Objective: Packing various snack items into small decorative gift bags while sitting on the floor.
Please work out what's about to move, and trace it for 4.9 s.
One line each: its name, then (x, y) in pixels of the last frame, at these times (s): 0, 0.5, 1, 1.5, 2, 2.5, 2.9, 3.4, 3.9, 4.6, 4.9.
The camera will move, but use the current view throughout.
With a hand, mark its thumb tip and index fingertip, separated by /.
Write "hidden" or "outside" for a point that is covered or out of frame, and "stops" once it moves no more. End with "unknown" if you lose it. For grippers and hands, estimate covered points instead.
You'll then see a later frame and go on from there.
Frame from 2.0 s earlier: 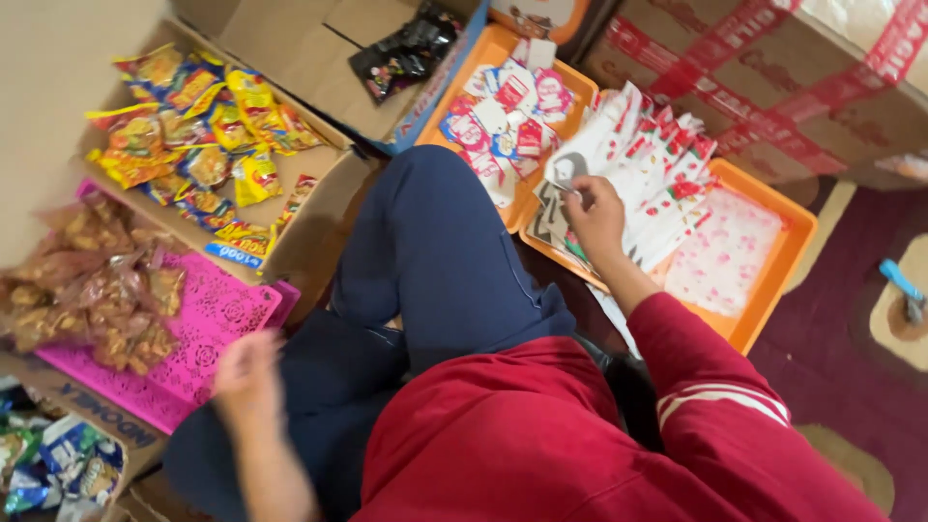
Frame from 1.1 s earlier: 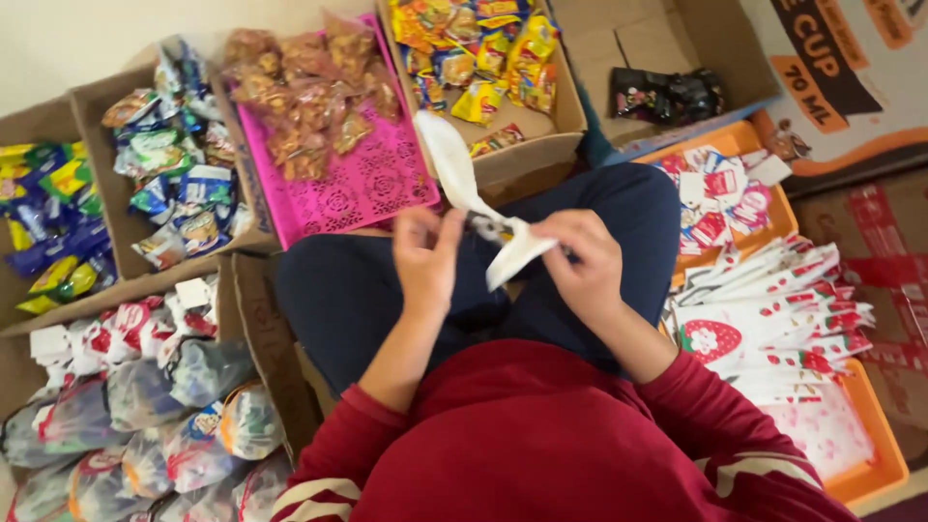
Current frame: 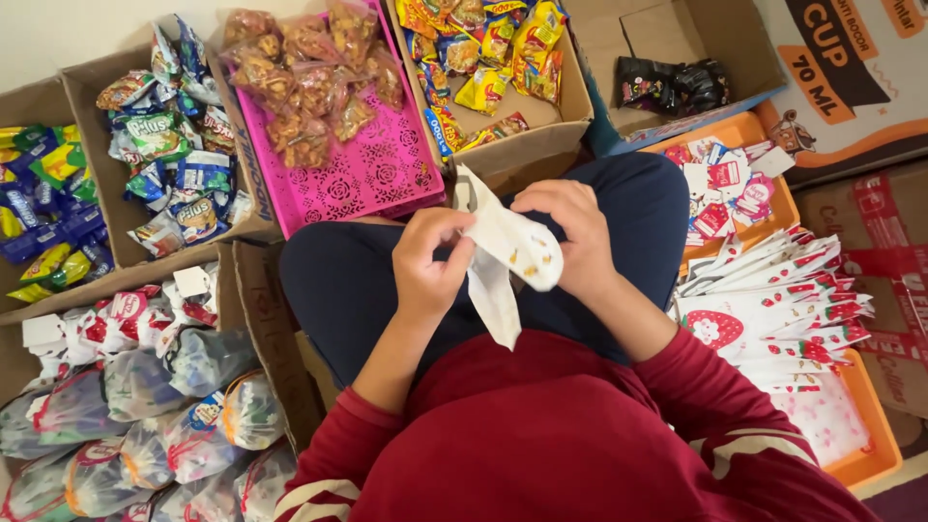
white and grey penguin gift bag: (500, 254) (493, 226) (490, 245) (497, 238) (484, 250) (477, 240) (497, 263) (456, 220) (419, 237) (291, 227) (279, 229)
left hand: (469, 227)/(469, 219) (454, 212)/(458, 221) (471, 222)/(467, 201) (452, 212)/(451, 205) (449, 212)/(458, 206) (444, 200)/(433, 218) (484, 236)/(471, 214) (429, 209)/(429, 196) (415, 247)/(411, 219) (251, 246)/(244, 241) (239, 243)/(242, 242)
right hand: (505, 230)/(514, 210) (526, 201)/(538, 180) (506, 208)/(491, 189) (489, 247)/(482, 208) (517, 213)/(504, 202) (504, 214)/(497, 210) (491, 216)/(487, 205) (469, 218)/(478, 202) (440, 253)/(426, 209) (315, 84)/(306, 67) (308, 42)/(302, 19)

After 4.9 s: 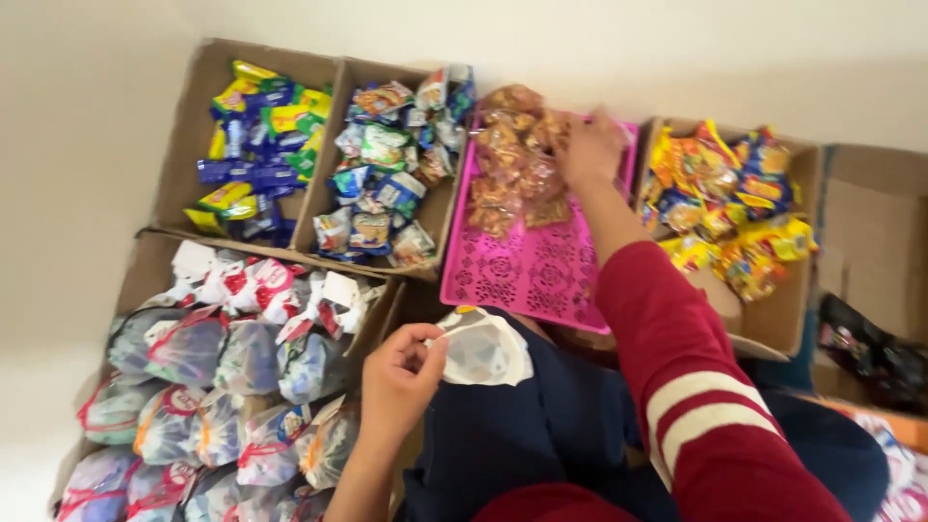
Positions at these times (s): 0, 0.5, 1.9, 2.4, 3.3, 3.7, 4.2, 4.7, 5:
white and grey penguin gift bag: (483, 348) (489, 356) (440, 350) (458, 331) (494, 401) (485, 429) (486, 428) (473, 404) (410, 300)
clear bag of brown snacks: (554, 138) (553, 180) hidden (463, 336) (491, 406) (490, 423) (499, 434) (470, 405) (417, 305)
white, orange and green snack packet: (432, 90) (432, 90) (432, 90) (430, 95) (519, 317) (496, 377) (496, 373) (471, 355) (411, 272)
left hand: (441, 341)/(442, 340) (449, 351)/(444, 344) (444, 378)/(442, 374) (431, 341)/(429, 345) (456, 396)/(452, 397) (453, 409)/(458, 407) (460, 413)/(462, 410) (422, 388)/(425, 386) (344, 325)/(348, 321)
right hand: (561, 143)/(566, 120) (567, 205)/(576, 184) (475, 372)/(474, 374) (413, 121)/(414, 87) (510, 364)/(527, 331) (507, 430)/(485, 439) (502, 423)/(462, 385) (480, 378)/(458, 324) (495, 292)/(433, 274)

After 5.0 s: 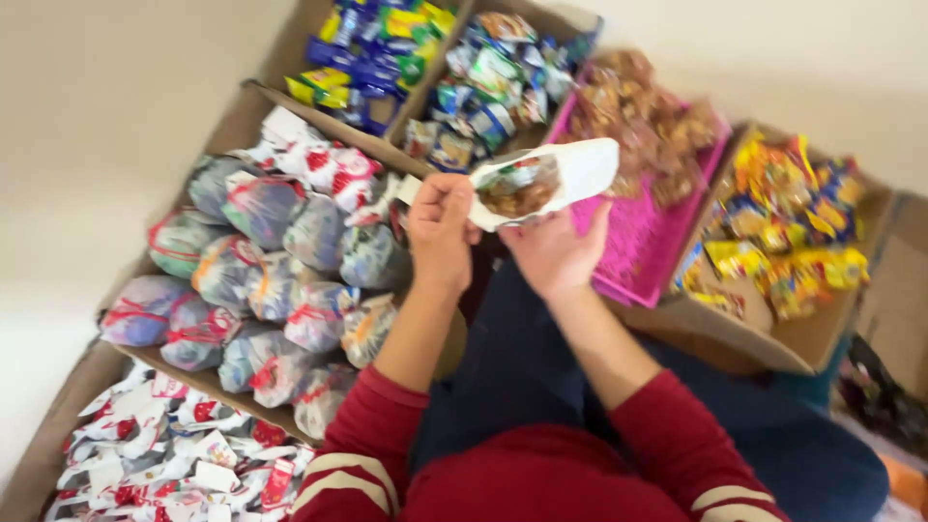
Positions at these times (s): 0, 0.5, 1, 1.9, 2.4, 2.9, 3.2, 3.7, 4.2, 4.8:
white and grey penguin gift bag: (529, 186) (476, 125) (478, 127) (561, 207) (575, 349) (591, 365) (611, 367) (607, 391) (581, 387) (804, 439)
clear bag of brown snacks: (528, 197) (477, 135) (477, 138) hidden hidden hidden hidden hidden (561, 389) (792, 440)
white, orange and green snack packet: (510, 180) (454, 103) (463, 97) hidden hidden hidden hidden hidden (609, 387) (913, 483)
dark blue snack packet: hidden hidden hidden (553, 194) (580, 333) (579, 352) (593, 364) (579, 370) (567, 375) (807, 435)
left hand: (465, 190)/(469, 187) (366, 98)/(366, 95) (348, 101)/(352, 106) (548, 207)/(531, 189) (565, 340)/(559, 328) (561, 358)/(558, 350) (576, 376)/(569, 364) (569, 366)/(563, 355) (510, 338)/(521, 322) outside
right hand: (611, 199)/(551, 173) (507, 110)/(472, 105) (517, 121)/(482, 111) (593, 206)/(542, 190) (628, 318)/(582, 296) (638, 359)/(598, 323) (670, 359)/(637, 320) (643, 400)/(598, 356) (586, 434)/(620, 329) (771, 458)/(835, 437)

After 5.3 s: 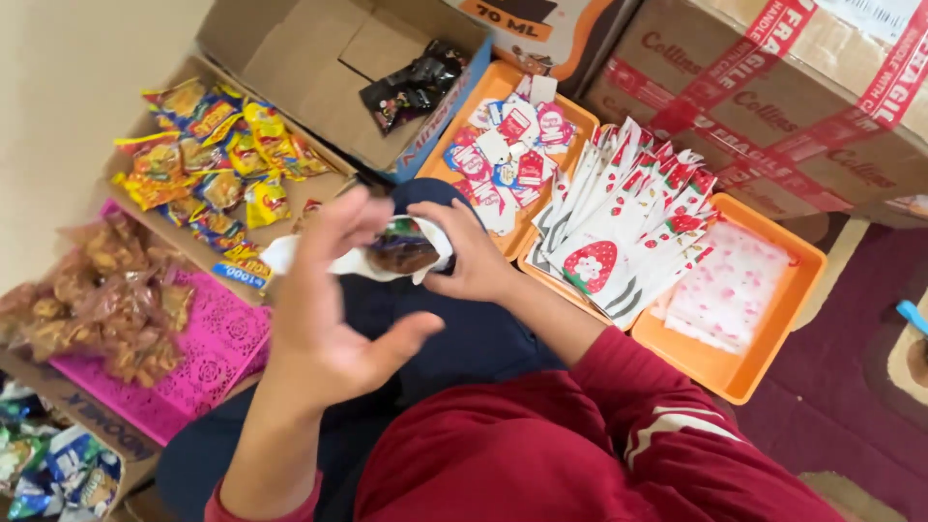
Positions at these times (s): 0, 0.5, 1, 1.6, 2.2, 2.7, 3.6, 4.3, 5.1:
white and grey penguin gift bag: (392, 249) (402, 210) (376, 205) (366, 232) (356, 247) (367, 259) (386, 266) (426, 254) (424, 252)
dark blue snack packet: (400, 242) hidden hidden hidden hidden hidden (389, 265) (422, 254) hidden
small printed paper gift tag: hidden hidden hidden (486, 140) (473, 196) (468, 222) (453, 253) hidden hidden
left hand: (426, 310)/(364, 209) (436, 230)/(435, 216) (431, 233)/(432, 217) (417, 239)/(408, 218) (423, 231)/(422, 219) (455, 239)/(429, 196) (399, 303)/(376, 287) (382, 253)/(403, 240) (427, 238)/(420, 242)
right hand: (423, 277)/(412, 212) (499, 167)/(493, 159) (510, 139)/(502, 138) (506, 144)/(514, 157) (503, 146)/(487, 166) (508, 231)/(464, 201) (455, 262)/(452, 231) (471, 227)/(457, 223) (441, 249)/(422, 227)

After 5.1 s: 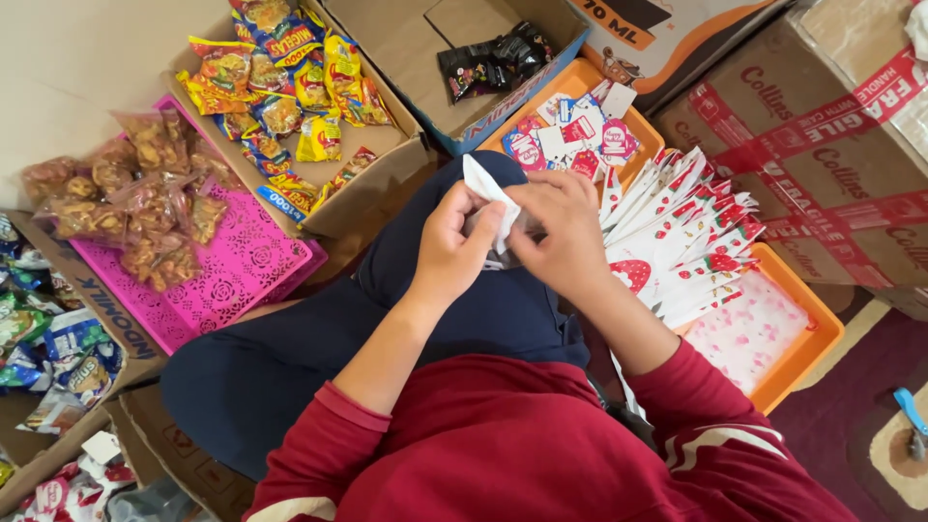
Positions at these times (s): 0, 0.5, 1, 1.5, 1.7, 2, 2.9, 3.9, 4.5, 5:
white and grey penguin gift bag: (497, 220) (504, 224) (508, 249) (484, 243) (492, 239) (506, 243) (505, 232) (502, 247) (487, 242) (479, 246)
small printed paper gift tag: hidden hidden hidden (502, 209) (517, 209) (541, 208) hidden hidden (517, 227) (482, 209)
left hand: (509, 207)/(498, 210) (505, 195)/(502, 206) (469, 184)/(477, 187) (437, 176)/(454, 175) (461, 220)/(458, 184) (512, 271)/(495, 229) (494, 240)/(484, 186) (511, 217)/(497, 222) (447, 192)/(462, 196) (483, 268)/(463, 231)
right hand: (511, 223)/(502, 196) (507, 228)/(520, 192) (540, 250)/(537, 252) (506, 219)/(504, 172) (485, 204)/(488, 165) (524, 206)/(540, 174) (523, 210)/(510, 202) (518, 245)/(513, 240) (518, 279)/(522, 273) (523, 278)/(525, 271)

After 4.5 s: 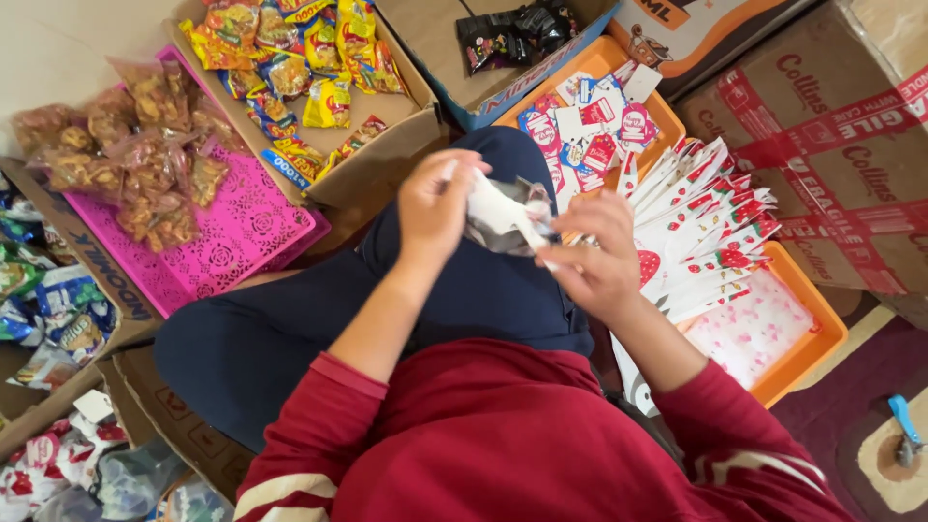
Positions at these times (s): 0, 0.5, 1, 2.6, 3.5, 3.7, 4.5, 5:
white and grey penguin gift bag: (505, 218) (496, 221) (498, 226) outside hidden hidden hidden hidden
small printed paper gift tag: (538, 203) (502, 182) (488, 179) hidden hidden hidden hidden hidden
left hand: (467, 162)/(482, 168) (500, 244)/(482, 204) (501, 264)/(482, 199) outside outside outside outside (181, 394)/(141, 380)
right hand: (535, 257)/(540, 252) (538, 258)/(541, 250) (560, 178)/(561, 144) unknown

